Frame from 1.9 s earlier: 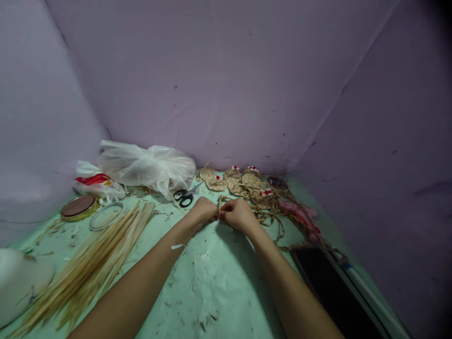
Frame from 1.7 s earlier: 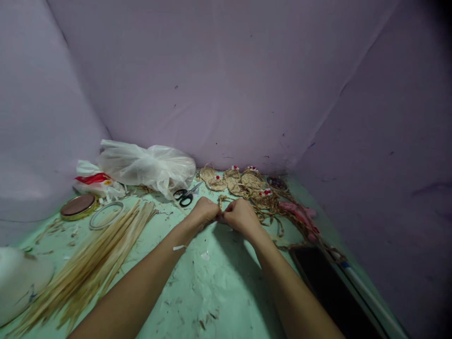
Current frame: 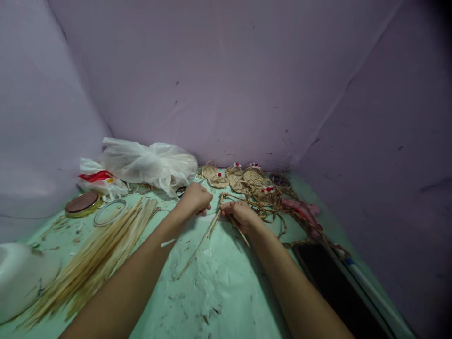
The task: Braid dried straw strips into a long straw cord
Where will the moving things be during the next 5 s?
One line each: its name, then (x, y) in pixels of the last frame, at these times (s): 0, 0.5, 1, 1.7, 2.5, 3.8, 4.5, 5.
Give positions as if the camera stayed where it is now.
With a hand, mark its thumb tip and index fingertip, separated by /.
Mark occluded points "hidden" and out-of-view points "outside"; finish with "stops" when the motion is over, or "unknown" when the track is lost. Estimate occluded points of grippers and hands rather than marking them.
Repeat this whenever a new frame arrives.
left hand: (216, 203)/(215, 209) (220, 215)/(218, 217) (220, 214)/(220, 216) (221, 211)/(217, 212) (228, 228)/(227, 222) (220, 216)/(218, 216) (221, 215)/(215, 215) (203, 206)/(205, 208)
right hand: (224, 213)/(224, 213) (224, 213)/(222, 215) (226, 214)/(228, 214) (229, 204)/(227, 208) (224, 214)/(228, 214) (224, 220)/(226, 222) (221, 213)/(222, 216) (221, 215)/(224, 218)

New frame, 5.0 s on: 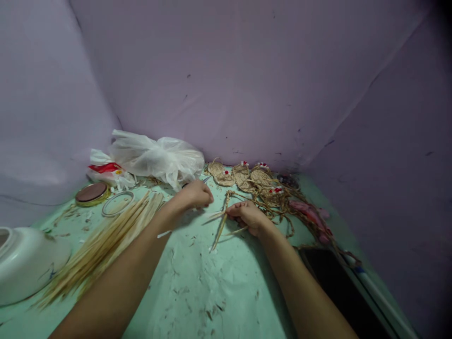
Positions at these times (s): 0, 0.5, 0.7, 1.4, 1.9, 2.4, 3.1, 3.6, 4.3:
dried straw strip: hidden hidden (142, 222) (177, 237) (197, 241) (206, 256) (235, 257) (236, 258) (246, 255)
left hand: (209, 203)/(210, 204) (146, 199)/(145, 198) (155, 199)/(152, 196) (200, 202)/(198, 202) (221, 213)/(222, 214) (222, 215)/(221, 218) (228, 215)/(221, 217) (235, 212)/(227, 213) (225, 216)/(221, 213)

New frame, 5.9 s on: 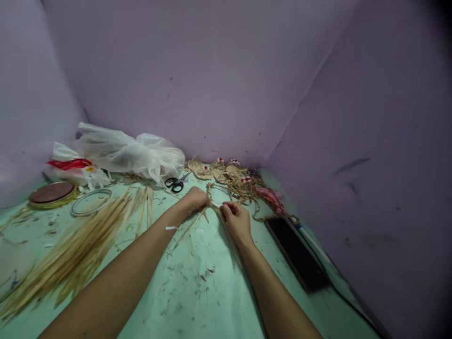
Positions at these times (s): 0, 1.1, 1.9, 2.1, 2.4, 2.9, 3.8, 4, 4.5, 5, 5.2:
left hand: (211, 205)/(209, 204) (214, 201)/(212, 204) (213, 203)/(210, 203) (211, 202)/(211, 203) (213, 202)/(210, 203) (209, 203)/(210, 204) (215, 207)/(214, 208) (209, 196)/(211, 199) (212, 203)/(210, 203) stops
right hand: (226, 206)/(223, 206) (228, 204)/(223, 204) (223, 194)/(219, 193) unknown

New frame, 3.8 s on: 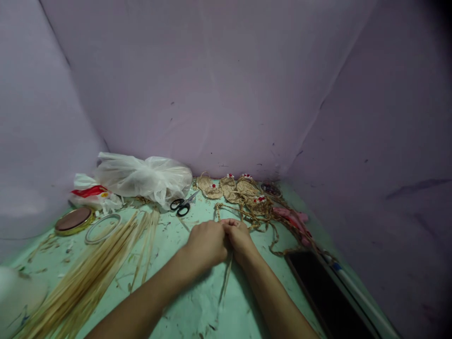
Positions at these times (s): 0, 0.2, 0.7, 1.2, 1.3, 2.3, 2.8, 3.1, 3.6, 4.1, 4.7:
dried straw strip: (151, 240) (151, 240) (151, 240) (151, 240) (151, 240) (151, 240) (154, 248) (181, 205) (225, 239) hidden hidden
left hand: (218, 238)/(218, 238) (212, 224)/(214, 227) (216, 232)/(213, 233) (214, 231)/(211, 233) (214, 231)/(210, 232) (217, 237)/(216, 240) unknown
right hand: (221, 227)/(221, 227) (220, 227)/(222, 228) (220, 229)/(218, 232) (217, 238)/(215, 239) (215, 239)/(215, 238) (213, 219)/(212, 218) (157, 226)/(157, 227) (184, 195)/(192, 190) (227, 235)/(221, 233) (220, 232)/(216, 231) (220, 233)/(217, 237)

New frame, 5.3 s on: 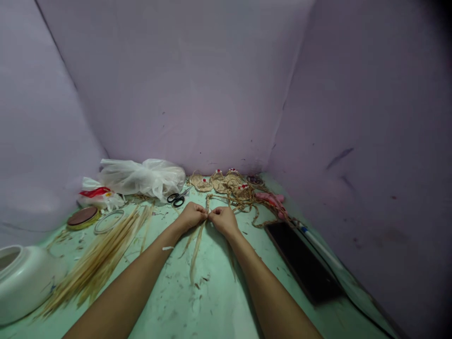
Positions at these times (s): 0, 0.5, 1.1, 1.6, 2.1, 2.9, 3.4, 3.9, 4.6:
dried straw strip: hidden hidden hidden hidden hidden hidden (233, 258) (235, 260) (191, 237)

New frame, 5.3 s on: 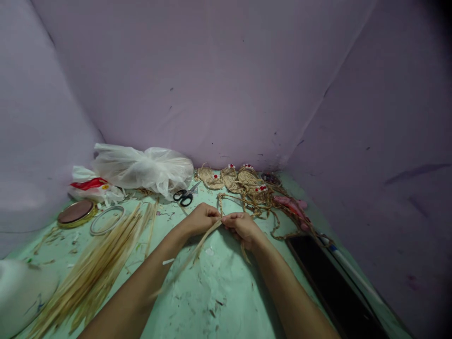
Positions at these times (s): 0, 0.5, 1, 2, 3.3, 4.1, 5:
left hand: (221, 221)/(218, 228) (224, 233)/(226, 228) unknown
right hand: (222, 219)/(225, 224) (224, 223)/(220, 223) (222, 225)/(222, 225) (221, 226)/(222, 225) (229, 231)/(219, 230) (237, 208)/(238, 215) (223, 223)/(223, 225)

